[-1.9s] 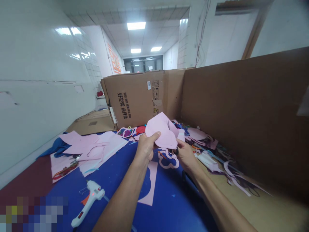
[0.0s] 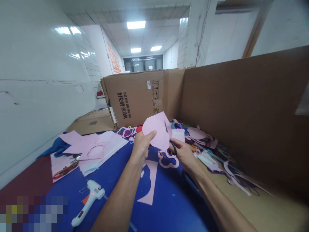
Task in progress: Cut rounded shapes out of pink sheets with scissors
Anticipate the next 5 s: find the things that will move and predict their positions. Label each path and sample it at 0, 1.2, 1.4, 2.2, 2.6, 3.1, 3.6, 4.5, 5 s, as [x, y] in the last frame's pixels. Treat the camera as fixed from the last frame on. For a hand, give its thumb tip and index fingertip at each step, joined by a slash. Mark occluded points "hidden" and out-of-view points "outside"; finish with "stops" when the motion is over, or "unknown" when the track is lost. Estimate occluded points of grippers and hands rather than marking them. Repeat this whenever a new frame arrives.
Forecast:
right hand: [166, 145]/[162, 138] [166, 144]/[162, 140] [165, 144]/[162, 140] [166, 144]/[163, 146] [165, 144]/[164, 145] [166, 143]/[165, 147] [166, 144]/[162, 142] stops

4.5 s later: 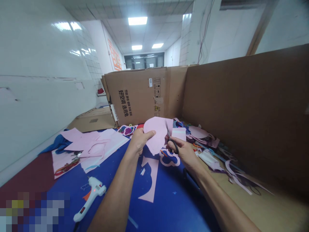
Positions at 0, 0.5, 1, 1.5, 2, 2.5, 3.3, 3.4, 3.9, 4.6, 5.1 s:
right hand: [167, 142]/[164, 139] [167, 142]/[163, 139] [168, 141]/[164, 137] [168, 141]/[164, 137] [168, 141]/[163, 138] [166, 143]/[164, 141] [167, 142]/[167, 147] [167, 143]/[166, 146] [167, 143]/[164, 143] [166, 145]/[166, 148] [166, 144]/[163, 143]

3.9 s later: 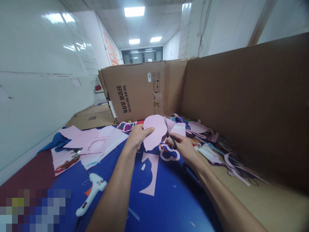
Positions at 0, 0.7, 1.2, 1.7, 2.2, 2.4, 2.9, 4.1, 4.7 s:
right hand: [166, 138]/[164, 138] [166, 140]/[166, 143] [165, 139]/[163, 139] [167, 137]/[161, 134] [167, 137]/[161, 132] [167, 137]/[161, 132] [166, 138]/[161, 132] [165, 140]/[160, 134] [165, 139]/[160, 134]

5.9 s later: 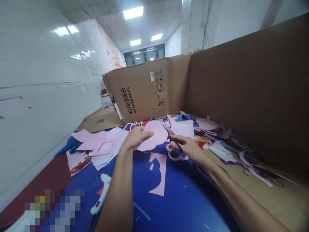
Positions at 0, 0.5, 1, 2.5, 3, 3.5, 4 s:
pink sheet cut into a rounded shape: [154, 135] [155, 135] [154, 135] [153, 138] [156, 133] [162, 124] [161, 123]
black-handled scissors: [171, 137] [172, 137] [171, 139] [171, 139] [175, 137] [179, 132] [178, 132]
left hand: [155, 134]/[152, 136] [155, 134]/[153, 136] [154, 135]/[152, 137] [154, 137]/[153, 138] [149, 128]/[151, 131] [151, 121]/[156, 123] [165, 124]/[163, 126]
right hand: [169, 144]/[165, 137] [170, 143]/[166, 137] [169, 144]/[166, 138] [169, 146]/[165, 141] [171, 141]/[168, 137] [175, 133]/[172, 132] [173, 134]/[171, 131]

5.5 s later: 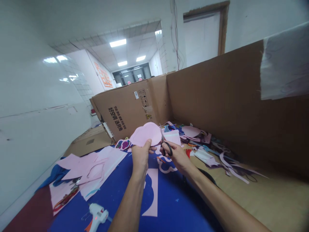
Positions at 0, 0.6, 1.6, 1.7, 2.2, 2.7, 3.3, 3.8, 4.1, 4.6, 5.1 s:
left hand: [153, 138]/[149, 137] [151, 138]/[149, 138] [152, 139]/[150, 140] [152, 140]/[150, 140] [151, 140]/[150, 139] [152, 140]/[150, 139] [151, 140]/[150, 139] [150, 141]/[148, 139] [150, 141]/[148, 140] stops

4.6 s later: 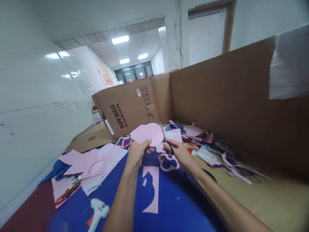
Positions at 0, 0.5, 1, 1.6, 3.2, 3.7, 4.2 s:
pink sheet cut into a rounded shape: [147, 134] [146, 135] [145, 136] [145, 136] [153, 175] [155, 181] [152, 177]
left hand: [152, 139]/[150, 138] [151, 140]/[149, 140] [149, 141]/[148, 141] [149, 142]/[148, 142] [150, 183]/[151, 176] [152, 189]/[154, 182] [149, 169]/[149, 167]
right hand: [163, 144]/[159, 141] [162, 145]/[159, 143] [161, 146]/[158, 142] [161, 146]/[158, 142] [163, 169]/[160, 167] [150, 174]/[155, 173] [148, 171]/[153, 170]

